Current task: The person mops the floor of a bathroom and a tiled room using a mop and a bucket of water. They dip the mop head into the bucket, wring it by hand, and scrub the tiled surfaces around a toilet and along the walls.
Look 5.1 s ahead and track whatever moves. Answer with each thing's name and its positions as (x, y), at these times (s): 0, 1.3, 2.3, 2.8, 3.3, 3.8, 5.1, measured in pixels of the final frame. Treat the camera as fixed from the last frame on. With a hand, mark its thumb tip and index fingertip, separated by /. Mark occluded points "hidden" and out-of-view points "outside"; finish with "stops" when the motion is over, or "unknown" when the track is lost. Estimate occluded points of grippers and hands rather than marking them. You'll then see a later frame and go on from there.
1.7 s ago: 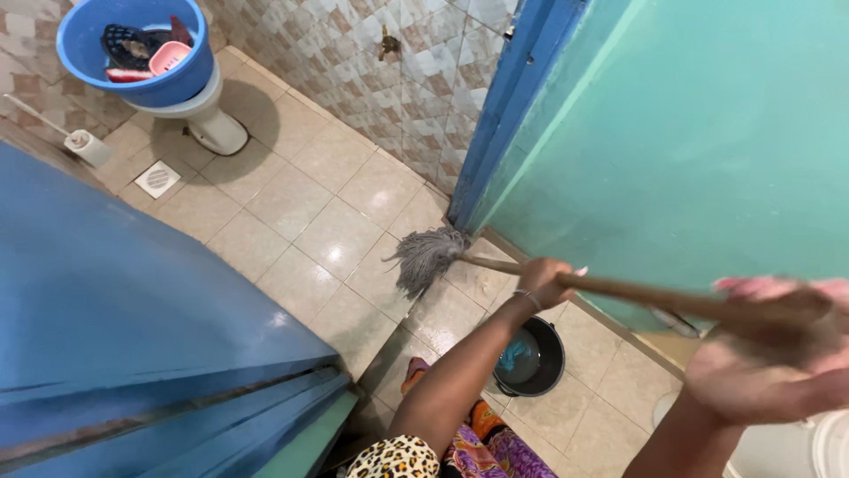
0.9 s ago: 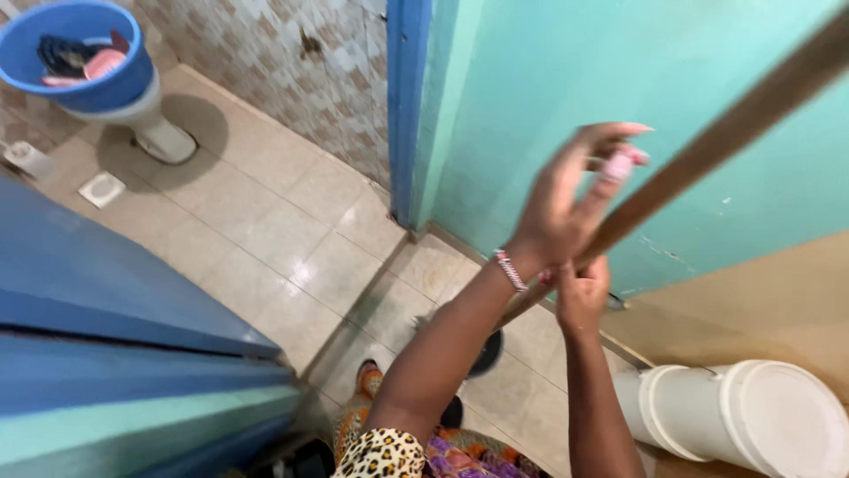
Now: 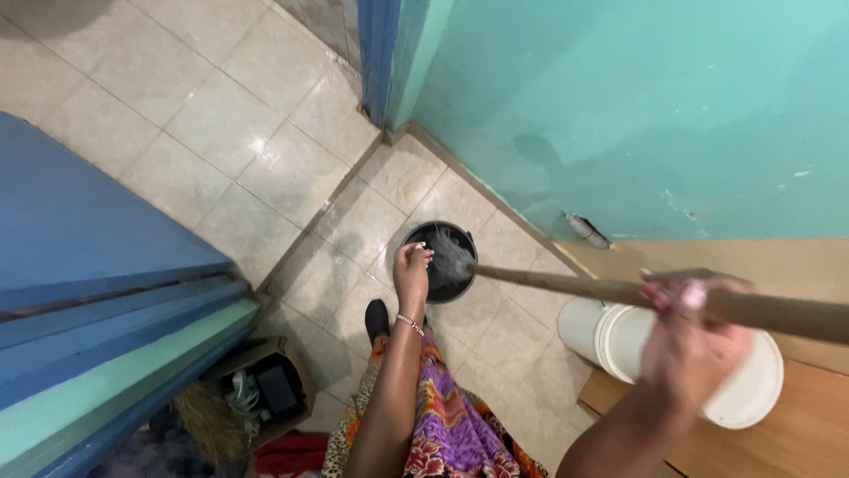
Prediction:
grey string mop with wooden handle: (544, 280) (480, 225) (496, 259) (493, 257) (511, 245) (521, 247) (496, 258)
left hand: (420, 248)/(422, 246) (440, 234)/(439, 232) (445, 236)/(446, 234) (465, 224)/(477, 231) (484, 209)/(473, 192) (464, 214)/(491, 183) (482, 188)/(478, 190)
right hand: (690, 285)/(691, 294) (489, 239)/(482, 216) (473, 245)/(471, 223) (497, 256)/(494, 257) (499, 211)/(478, 208) (510, 203)/(481, 197) (473, 225)/(462, 217)

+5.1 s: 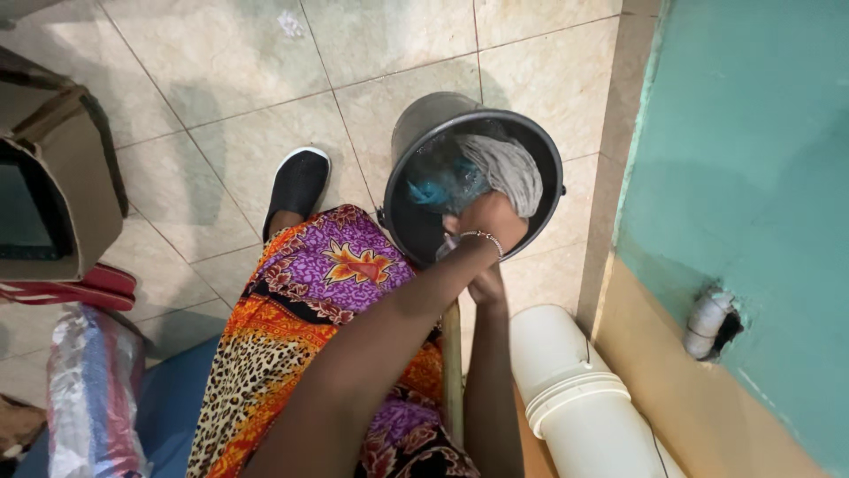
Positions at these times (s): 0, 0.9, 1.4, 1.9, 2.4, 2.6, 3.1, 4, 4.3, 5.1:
grey string mop with wooden handle: (451, 325) (502, 387) (418, 359) (430, 358) (454, 337) (458, 336) (460, 337) (451, 337) (453, 337) (468, 339)
left hand: (516, 214)/(507, 210) (513, 196)/(578, 184) (539, 235)/(523, 223) (524, 228)/(534, 220) (528, 253)/(504, 233) (529, 232)/(514, 237) (505, 215)/(503, 227) (507, 219)/(501, 225) (491, 209)/(494, 216) (468, 194)/(476, 203)
right hand: (460, 257)/(454, 228) (577, 266)/(541, 227) (483, 247)/(472, 247) (477, 240)/(481, 236) (484, 247)/(508, 249) (497, 247)/(517, 240) (503, 254)/(517, 249) (498, 257)/(525, 241) (518, 267)/(528, 228) (535, 241)/(506, 221)

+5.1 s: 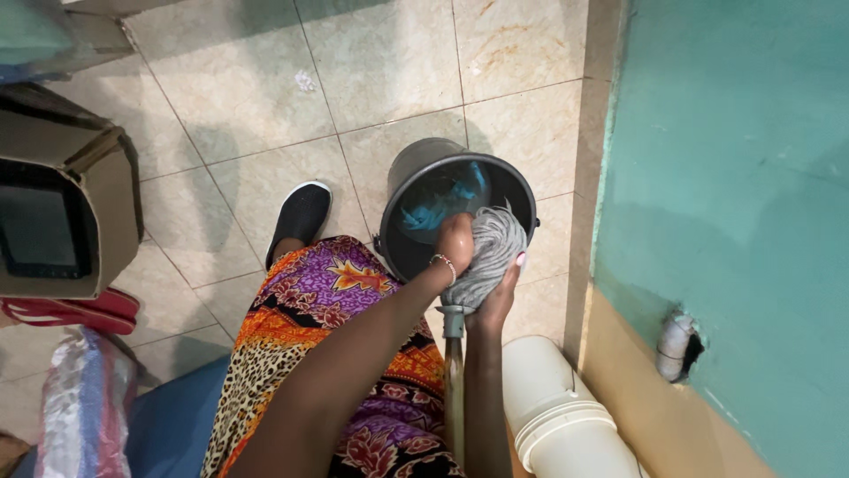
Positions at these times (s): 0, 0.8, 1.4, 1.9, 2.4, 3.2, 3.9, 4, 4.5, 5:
grey string mop with wooden handle: (454, 348) (301, 360) (194, 284) hidden hidden hidden hidden hidden hidden hidden
left hand: (464, 214)/(470, 222) (187, 190)/(177, 202) outside unknown
right hand: (523, 260)/(497, 241) (297, 370)/(285, 355) (37, 244)/(31, 198) outside unknown

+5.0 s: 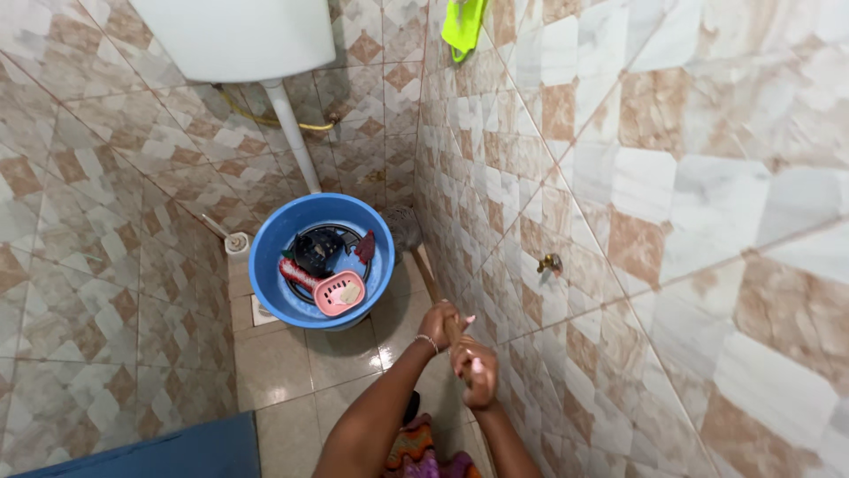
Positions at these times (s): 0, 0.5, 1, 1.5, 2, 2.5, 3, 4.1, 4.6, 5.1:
grey string mop with wooden handle: (435, 292) (413, 244) (418, 262) (431, 284) (392, 335) (450, 357) (370, 382) (128, 279) (93, 219) (121, 168)
left hand: (468, 323)/(456, 325) (446, 276)/(433, 275) (459, 297)/(450, 298) (498, 303)/(484, 311) (446, 332)/(442, 335) (515, 374)/(503, 384) (426, 388)/(424, 378) (214, 279)/(205, 293) (179, 228)/(178, 233) (187, 193)/(176, 177)
right hand: (478, 359)/(463, 373) (455, 299)/(440, 311) (502, 316)/(474, 324) (567, 289)/(537, 311) (554, 291)/(528, 301) (648, 392)/(617, 413) (560, 423)/(525, 414) (97, 305)/(117, 330) (18, 220)/(46, 235) (19, 88)/(44, 120)

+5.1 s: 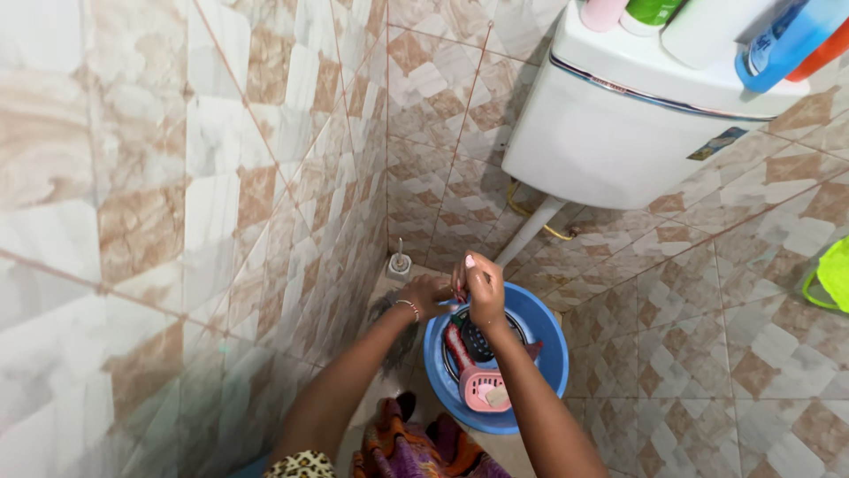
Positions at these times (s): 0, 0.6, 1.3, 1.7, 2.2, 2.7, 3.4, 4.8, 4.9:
grey string mop with wooden handle: (444, 297) (426, 281) (435, 285) (457, 293) (439, 288) (420, 259) (433, 261) (434, 247) (444, 254)
left hand: (451, 310)/(444, 283) (389, 318)/(386, 305) (379, 311)/(382, 304) (377, 339)/(377, 331) (458, 308)/(444, 275) (421, 299)/(415, 289) (450, 279)/(452, 283) (455, 266)/(446, 268) (463, 274)/(456, 279)
right hand: (470, 257)/(464, 284) (465, 241)/(459, 268) (476, 245)/(470, 273) (484, 260)/(481, 288) (456, 251)/(453, 277) (364, 279)/(376, 291) (456, 196)/(442, 224) (448, 217)/(437, 241) (475, 213)/(459, 236)

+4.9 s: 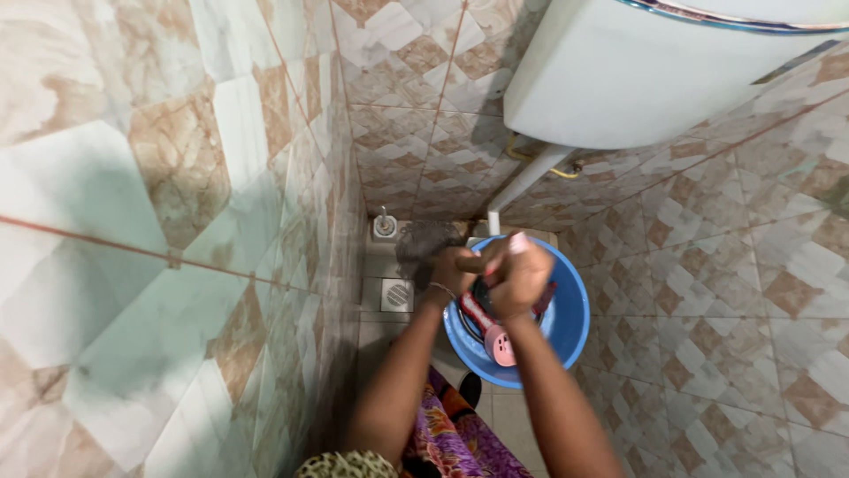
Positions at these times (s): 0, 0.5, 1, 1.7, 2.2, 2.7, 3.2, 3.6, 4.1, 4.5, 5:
grey string mop with wooden handle: (464, 263) (440, 315) (433, 363) outside outside outside outside outside outside outside outside
left hand: (480, 264)/(473, 270) (474, 305)/(468, 297) (473, 318)/(470, 324) (440, 407)/(439, 404) (436, 475)/(437, 475) outside outside outside outside outside outside
right hand: (518, 240)/(498, 268) (556, 322)/(534, 345) (571, 327)/(557, 355) (504, 454)/outside outside outside outside outside outside outside outside

